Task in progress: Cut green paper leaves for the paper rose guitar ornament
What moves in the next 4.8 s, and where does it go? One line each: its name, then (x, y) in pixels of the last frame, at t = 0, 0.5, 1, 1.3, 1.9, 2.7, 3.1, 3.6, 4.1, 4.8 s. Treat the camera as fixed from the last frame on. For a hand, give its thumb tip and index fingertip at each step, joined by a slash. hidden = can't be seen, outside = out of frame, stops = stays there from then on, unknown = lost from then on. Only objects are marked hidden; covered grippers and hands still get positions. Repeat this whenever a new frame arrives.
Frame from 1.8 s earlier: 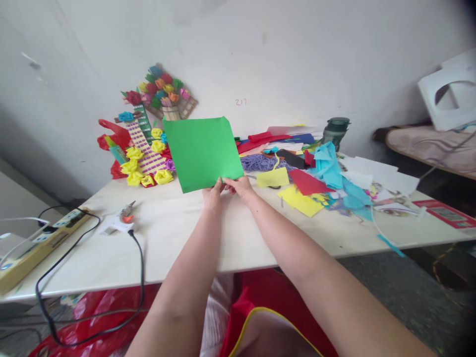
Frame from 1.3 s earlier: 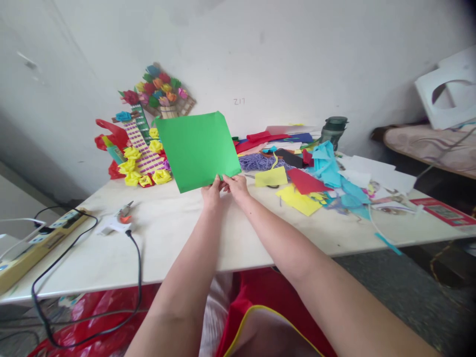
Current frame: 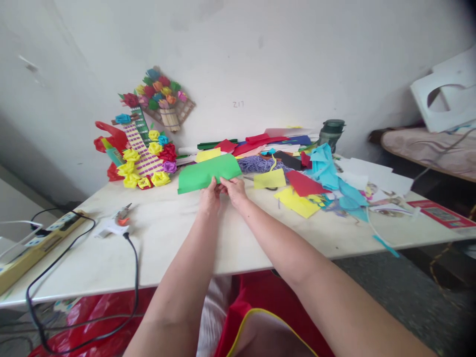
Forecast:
large green paper sheet: (210, 174) (206, 174) (209, 176) (210, 170) (207, 170) (206, 173) (212, 167) (215, 165) (211, 162) (211, 167)
left hand: (217, 174)/(217, 181) (213, 176)/(214, 177) (216, 175)/(217, 183) (221, 177)/(219, 178) (216, 178)/(212, 173) (218, 179)/(215, 176) (209, 174)/(214, 175) (189, 177)/(201, 174) (219, 177)/(219, 178) (219, 177)/(220, 180)
right hand: (219, 178)/(221, 185) (229, 174)/(228, 180) (216, 179)/(219, 187) (219, 175)/(219, 185) (228, 168)/(225, 179) (229, 172)/(230, 174) (229, 171)/(228, 169) (232, 170)/(233, 164) (231, 169)/(230, 163) (234, 167)/(232, 162)

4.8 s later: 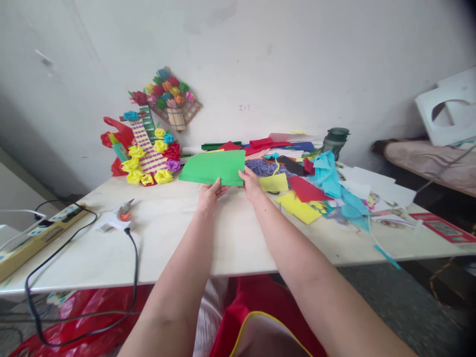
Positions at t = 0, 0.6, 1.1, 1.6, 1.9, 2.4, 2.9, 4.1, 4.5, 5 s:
large green paper sheet: (215, 168) (206, 174) (206, 174) (206, 175) (200, 174) (195, 175) (197, 176) (199, 178) (200, 178) (205, 177)
black-handled scissors: (270, 191) (270, 191) (270, 191) (270, 191) (270, 191) (261, 183) (247, 172) (244, 175) (248, 173) (240, 176)
small yellow paper piece: (274, 183) (274, 183) (264, 184) (277, 167) (275, 167) (288, 171) hidden hidden hidden hidden
left hand: (222, 178)/(223, 181) (221, 178)/(220, 180) (221, 177)/(221, 180) (220, 178)/(219, 179) (214, 176)/(212, 176) (208, 176)/(204, 180) (211, 176)/(210, 176) (214, 177)/(214, 178) (214, 177)/(215, 180) (219, 179)/(219, 179)

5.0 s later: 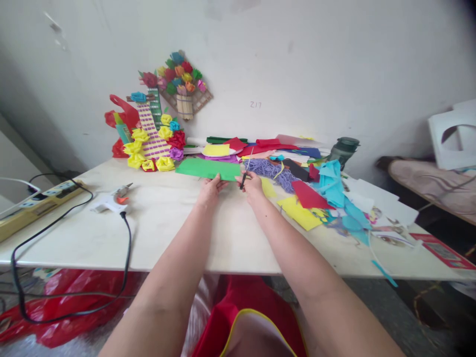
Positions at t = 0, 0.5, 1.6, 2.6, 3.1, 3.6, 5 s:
large green paper sheet: (208, 170) (204, 170) (196, 171) (200, 172) stops
black-handled scissors: (246, 173) (241, 173) (227, 187) stops
left hand: (222, 173)/(222, 174) (225, 175)/(225, 176) (213, 174)/(213, 173) (217, 176)/(217, 176) stops
right hand: (235, 173)/(241, 172) (231, 174)/(237, 173) (229, 186)/(233, 192) stops

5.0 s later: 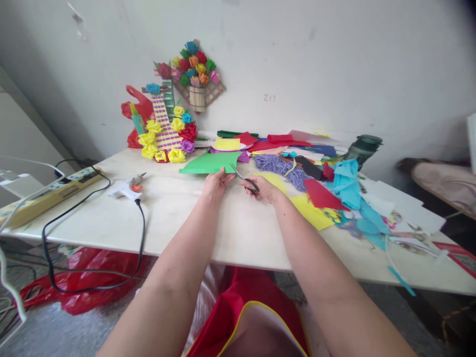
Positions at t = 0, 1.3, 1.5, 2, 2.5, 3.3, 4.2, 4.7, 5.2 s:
left hand: (225, 168)/(227, 168) (225, 167)/(227, 169) (223, 166)/(225, 167) (219, 166)/(220, 163) (219, 166)/(219, 163) (218, 166)/(218, 164) (217, 165)/(219, 162) (211, 161)/(219, 161) (214, 163)/(219, 162)
right hand: (240, 183)/(244, 187) (240, 184)/(243, 188) (240, 185)/(243, 189) (242, 187)/(242, 191) (239, 188)/(245, 192) (236, 189)/(244, 191) (241, 191)/(243, 194) stops

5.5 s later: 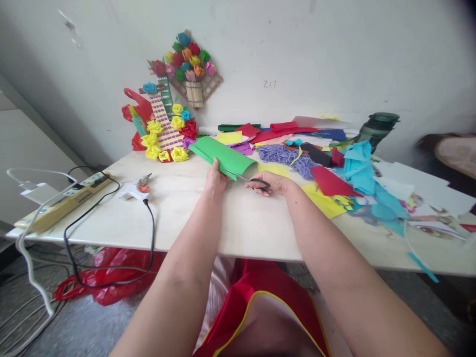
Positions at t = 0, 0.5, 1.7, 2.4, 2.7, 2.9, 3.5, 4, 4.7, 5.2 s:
large green paper sheet: (223, 157) (226, 158) (224, 158) (228, 157) (230, 157) stops

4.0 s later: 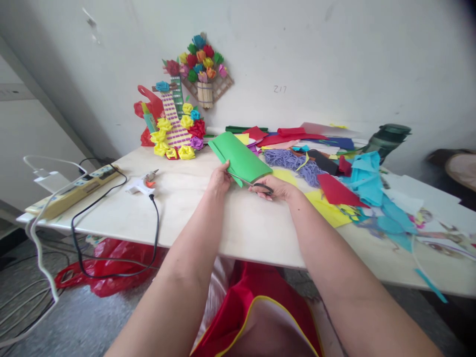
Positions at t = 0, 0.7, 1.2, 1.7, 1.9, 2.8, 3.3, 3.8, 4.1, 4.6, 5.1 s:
large green paper sheet: (239, 158) (240, 157) (239, 157) (239, 158) (240, 158) (243, 164) (243, 162) (243, 162) (239, 159) (227, 157) (233, 153)
black-handled scissors: (251, 184) (250, 184) (250, 184) (251, 185) (250, 185) (250, 185) (251, 185) (251, 184) (252, 185) (262, 172) (269, 168)
left hand: (230, 162)/(231, 160) (231, 163)/(232, 160) (230, 163)/(232, 161) (226, 161)/(229, 159) (227, 162)/(231, 159) (227, 161)/(231, 159) (226, 160)/(230, 158) (226, 160)/(230, 158) (222, 158)/(227, 157) stops
right hand: (250, 190)/(250, 193) (248, 190)/(250, 193) (249, 190)/(249, 191) (250, 190)/(250, 193) (250, 190)/(251, 194) (248, 191)/(251, 194) (248, 192)/(251, 193) (247, 193)/(252, 193) (247, 191)/(252, 192) (258, 173)/(255, 173) (267, 174)/(268, 174)

